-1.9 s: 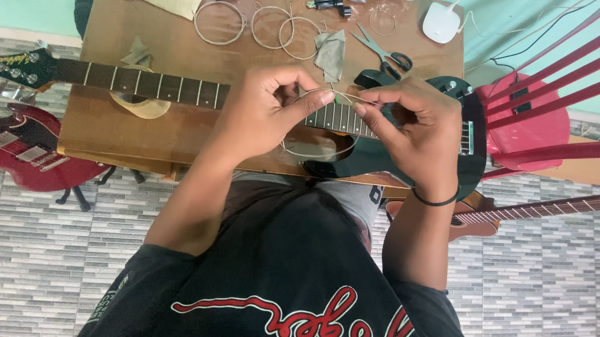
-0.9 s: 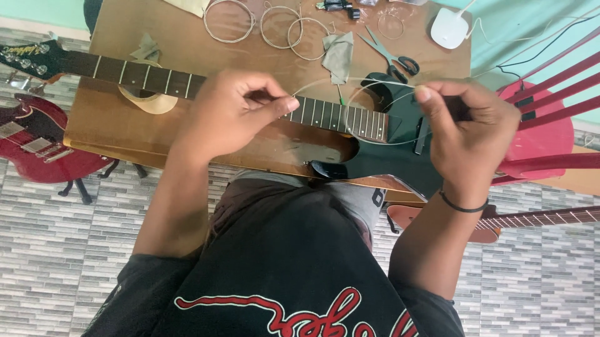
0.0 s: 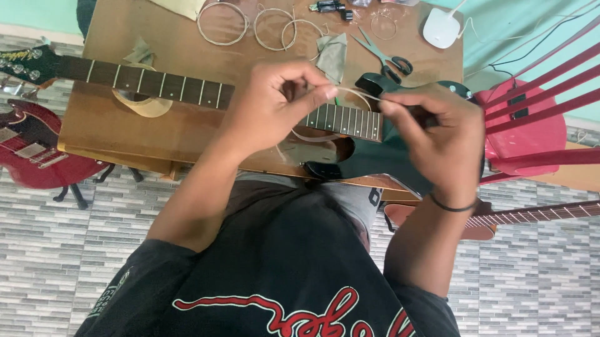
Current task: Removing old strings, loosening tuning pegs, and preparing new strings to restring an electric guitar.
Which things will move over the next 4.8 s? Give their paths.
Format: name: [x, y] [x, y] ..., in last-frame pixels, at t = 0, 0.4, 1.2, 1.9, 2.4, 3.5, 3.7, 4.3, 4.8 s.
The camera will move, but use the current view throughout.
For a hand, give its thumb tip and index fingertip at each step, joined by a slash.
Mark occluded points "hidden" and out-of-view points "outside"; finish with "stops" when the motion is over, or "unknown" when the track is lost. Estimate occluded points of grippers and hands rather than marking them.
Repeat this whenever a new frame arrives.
coiled metal guitar string: [333, 112] [292, 57] [342, 104] [342, 103] [298, 59] [347, 97] [319, 66] [319, 64] [358, 84]
left hand: [332, 93]/[331, 96] [275, 36]/[270, 43] [319, 81]/[310, 97] [318, 72]/[313, 84] [254, 24]/[252, 35] [311, 61]/[310, 68] [280, 37]/[277, 46] [282, 45]/[280, 54] [324, 87]/[325, 92]
right hand: [384, 102]/[384, 98] [421, 129]/[422, 128] [506, 87]/[478, 76] [392, 105]/[399, 66] [453, 141]/[447, 149] [408, 104]/[401, 94] [428, 117]/[416, 131] [473, 131]/[470, 128] [391, 107]/[391, 109]

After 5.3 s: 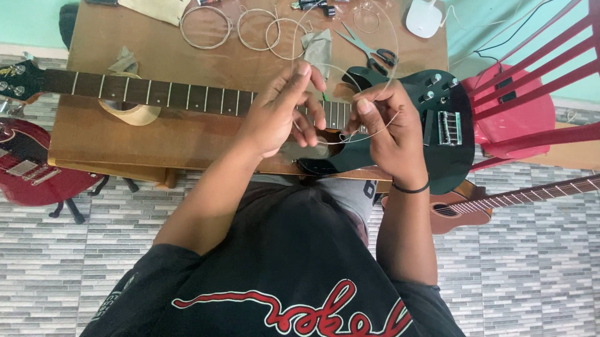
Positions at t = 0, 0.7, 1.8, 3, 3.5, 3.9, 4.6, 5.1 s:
coiled metal guitar string: [345, 94] [296, 80] [344, 105] [315, 141] [346, 113] [316, 94] [353, 95] [327, 98]
left hand: [306, 70]/[320, 91] [266, 57]/[283, 81] [320, 97]/[323, 96] [314, 107]/[322, 123] [323, 91]/[327, 103] [293, 65]/[295, 81] [319, 88]/[327, 100] [300, 74]/[308, 74]
right hand: [364, 103]/[366, 105] [441, 100]/[434, 114] [373, 106]/[374, 110] [419, 123]/[413, 139] [379, 103]/[380, 109] [384, 104]/[374, 97] [382, 93]/[385, 96] [376, 107]/[370, 116]

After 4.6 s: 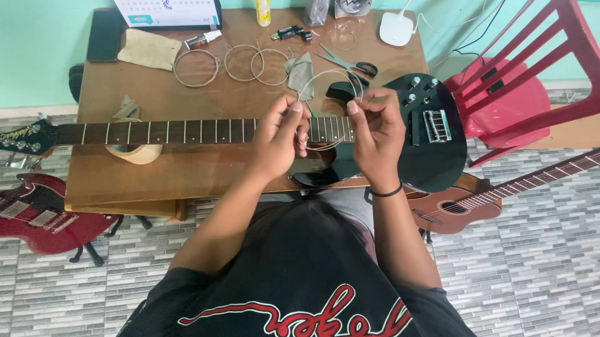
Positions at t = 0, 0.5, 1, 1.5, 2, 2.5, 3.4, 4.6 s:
coiled metal guitar string: [329, 109] [307, 115] [336, 111] [325, 112] [311, 147] [315, 134] [315, 125] [318, 132]
left hand: [297, 107]/[307, 117] [279, 97]/[288, 96] [301, 113]/[307, 106] [296, 114]/[305, 105] [315, 122]/[314, 130] [312, 118]/[313, 132] [294, 96]/[305, 107] [306, 110]/[314, 129]
right hand: [355, 103]/[359, 106] [354, 117]/[350, 126] [359, 109]/[362, 110] [366, 107]/[364, 96] [328, 159]/[325, 139] [343, 142]/[349, 123] [320, 123]/[322, 125] [343, 106]/[342, 105]

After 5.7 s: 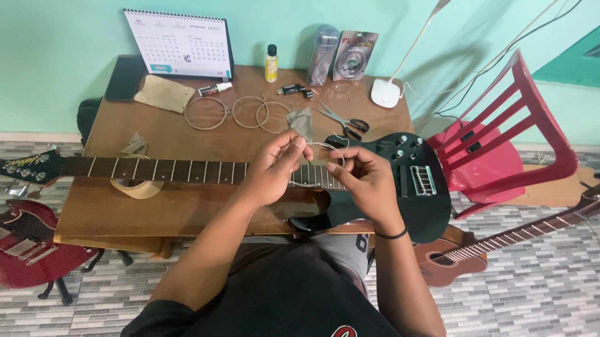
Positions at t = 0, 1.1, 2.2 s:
coiled metal guitar string: [317, 164] [285, 100] [310, 124]
small grey cloth: [300, 123] hidden [392, 115]
black-handled scissors: [343, 122] [343, 122] [361, 118]
left hand: [301, 139]/[309, 154] [265, 96]/[265, 90] [295, 124]/[298, 120]
right hand: [328, 168]/[332, 154] [305, 124]/[308, 113] [363, 124]/[365, 117]

